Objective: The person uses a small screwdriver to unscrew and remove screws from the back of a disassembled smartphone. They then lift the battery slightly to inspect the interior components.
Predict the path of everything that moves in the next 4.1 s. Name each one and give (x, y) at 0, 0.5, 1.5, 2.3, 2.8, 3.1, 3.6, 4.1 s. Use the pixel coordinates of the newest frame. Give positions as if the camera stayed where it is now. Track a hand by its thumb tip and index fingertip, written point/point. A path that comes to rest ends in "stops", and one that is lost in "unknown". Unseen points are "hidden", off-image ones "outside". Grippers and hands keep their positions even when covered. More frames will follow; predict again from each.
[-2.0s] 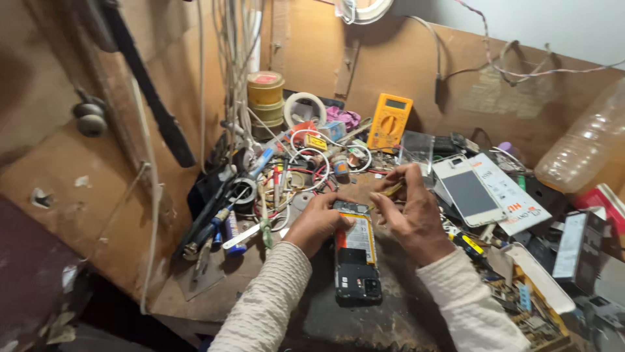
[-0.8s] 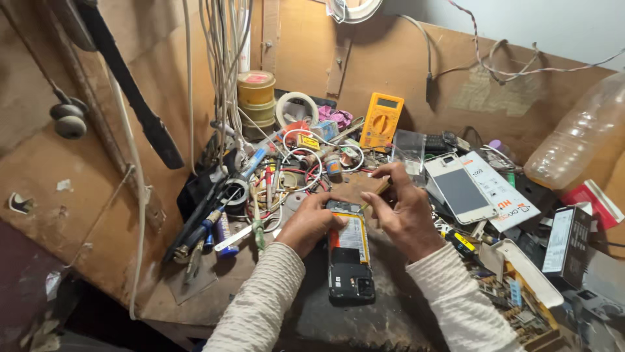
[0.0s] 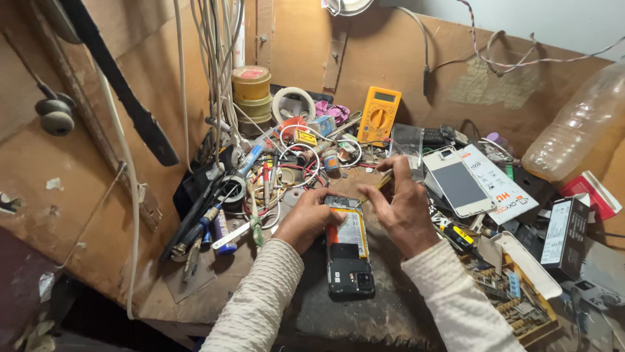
black smartphone with exposed battery: (348, 246) (350, 246) (343, 229) (339, 236) (339, 236) (339, 236) (351, 203) (340, 215)
small yellow-green screwdriver: (379, 186) (390, 189) (392, 241) stops
white and green toothbrush: (255, 218) (255, 218) (255, 218) hidden hidden (359, 228) (405, 246) (406, 257)
left hand: (342, 218)/(349, 202) (343, 219)/(349, 205) (351, 196)/(339, 189) (284, 173)/(273, 152) (247, 185)/(239, 164) (359, 199)/(347, 171) (352, 221)/(315, 176) (348, 196)/(327, 173)
right hand: (363, 188)/(380, 169) (373, 187)/(386, 174) (397, 249)/(405, 243) (397, 247)/(404, 243) (400, 238)/(405, 232) (361, 225)/(357, 210) (390, 252)/(385, 245) (403, 248)/(399, 254)

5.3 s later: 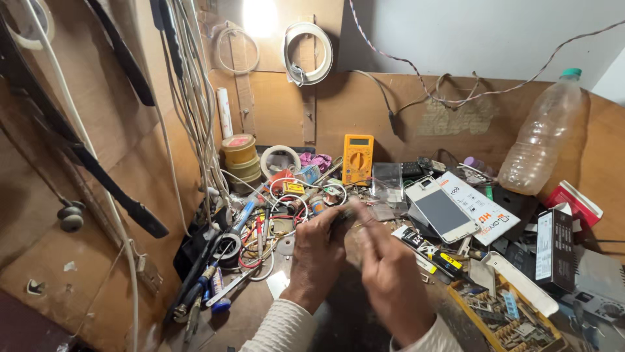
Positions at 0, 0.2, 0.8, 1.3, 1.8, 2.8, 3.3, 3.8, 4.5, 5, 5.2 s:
black smartphone with exposed battery: (340, 223) (335, 223) (332, 223) (331, 227) (334, 227) (337, 225) (345, 256) (351, 219) (324, 216) (320, 223) (321, 224)
white and green toothbrush: (365, 238) (365, 237) (364, 237) (364, 237) (374, 216) (410, 215) (388, 216) (401, 264) (394, 224) (358, 247) (361, 249)
left hand: (346, 222)/(349, 207) (342, 225)/(347, 208) (344, 224)/(348, 208) (346, 225)/(347, 212) (348, 218)/(352, 205) (348, 220)/(348, 205) (363, 234)/(366, 195) (294, 202)/(260, 190) (301, 199)/(329, 201) (308, 212)/(334, 202) (310, 210)/(337, 199)
right hand: (363, 235)/(359, 197) (361, 238)/(354, 199) (367, 241)/(357, 202) (364, 243)/(355, 205) (363, 227)/(357, 196) (396, 219)/(400, 206) (372, 239)/(373, 237) (398, 227)/(397, 236) (387, 232)/(385, 234) (350, 239)/(347, 208) (349, 241)/(347, 210)

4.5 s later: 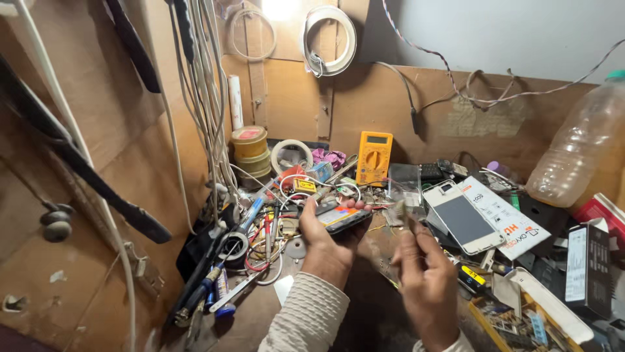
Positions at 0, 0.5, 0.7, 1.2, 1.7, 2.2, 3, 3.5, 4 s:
black smartphone with exposed battery: (342, 218) (337, 224) (338, 225) (343, 226) (343, 230) (338, 233) (340, 231) stops
white and green toothbrush: (407, 226) (368, 249) (371, 252) hidden hidden hidden hidden hidden hidden
left hand: (312, 195)/(340, 199) (317, 208)/(345, 199) (320, 207)/(348, 197) (322, 212)/(353, 204) (317, 208)/(344, 204) (315, 215)/(347, 220) (319, 218)/(347, 216) (320, 213)/(348, 214) (316, 213)/(344, 215)
right hand: (403, 235)/(400, 237) (364, 242)/(363, 209) (363, 244)/(364, 212) (366, 248)/(367, 215) (368, 254)/(368, 220) (373, 258)/(368, 221) (366, 253)/(366, 221) (368, 254)/(367, 221) (387, 250)/(391, 218)

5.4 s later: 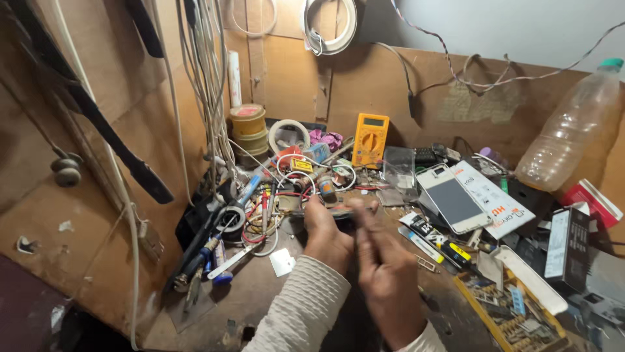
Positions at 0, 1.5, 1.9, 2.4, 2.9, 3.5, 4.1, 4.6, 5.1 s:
left hand: (315, 197)/(342, 200) (308, 198)/(338, 199) (309, 193)/(336, 198) (309, 194)/(332, 194) (312, 199)/(336, 204) (308, 199)/(339, 202) stops
right hand: (362, 243)/(361, 209) (357, 239)/(348, 204) (370, 232)/(364, 200) (376, 232)/(374, 199) (363, 243)/(360, 208) (355, 242)/(355, 210) (355, 244)/(356, 214) (354, 244)/(351, 213) (357, 243)/(357, 214)

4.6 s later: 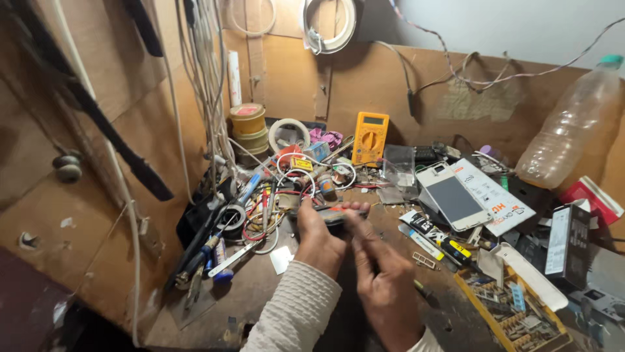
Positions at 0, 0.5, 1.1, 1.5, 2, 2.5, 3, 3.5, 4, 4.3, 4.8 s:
white and green toothbrush: hidden (366, 243) (370, 235) (368, 234) (369, 227) (361, 233) (375, 231) (388, 229) (400, 227) (440, 232) (461, 230)
left hand: (304, 199)/(339, 204) (308, 197)/(335, 199) (311, 194)/(332, 193) (309, 193)/(338, 196) (313, 192)/(334, 191) (318, 193)/(343, 187) (307, 189)/(333, 189) (312, 194)/(332, 195) (305, 194)/(333, 197) (295, 183)/(323, 192) (329, 219)/(330, 210)
right hand: (355, 242)/(352, 212) (358, 242)/(357, 212) (365, 235)/(368, 204) (360, 235)/(361, 205) (364, 228)/(370, 199) (358, 226)/(363, 196) (378, 224)/(379, 190) (352, 230)/(352, 200) (385, 231)/(385, 205) (437, 241)/(439, 236) (461, 231)/(466, 223)

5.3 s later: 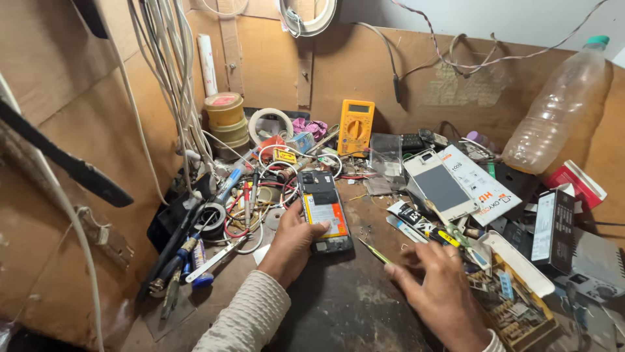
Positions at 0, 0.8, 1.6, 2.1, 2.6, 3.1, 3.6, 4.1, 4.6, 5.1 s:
black smartphone with exposed battery: (324, 213) (329, 216) (330, 215) (331, 213) (334, 207) (335, 199) (337, 193) stops
small yellow-green screwdriver: (386, 260) (424, 240) (385, 220) (382, 220) (384, 211) (384, 195) (388, 196) (407, 198) (391, 203) (386, 203)
left hand: (328, 225)/(326, 200) (331, 226)/(331, 204) (332, 223)/(333, 208) (333, 222)/(334, 207) (332, 209)/(338, 199) (319, 185)/(334, 191) (336, 200)/(339, 186) (345, 207)/(339, 182) (344, 208)/(337, 186) (344, 208)/(336, 186)
right hand: (390, 265)/(406, 254) (420, 242)/(424, 238) (371, 225)/(377, 218) (367, 223)/(376, 210) (369, 217)/(377, 212) (375, 199)/(386, 201) (382, 202)/(391, 202) (388, 194)/(390, 198) (370, 201)/(372, 203) (367, 204)/(372, 204)

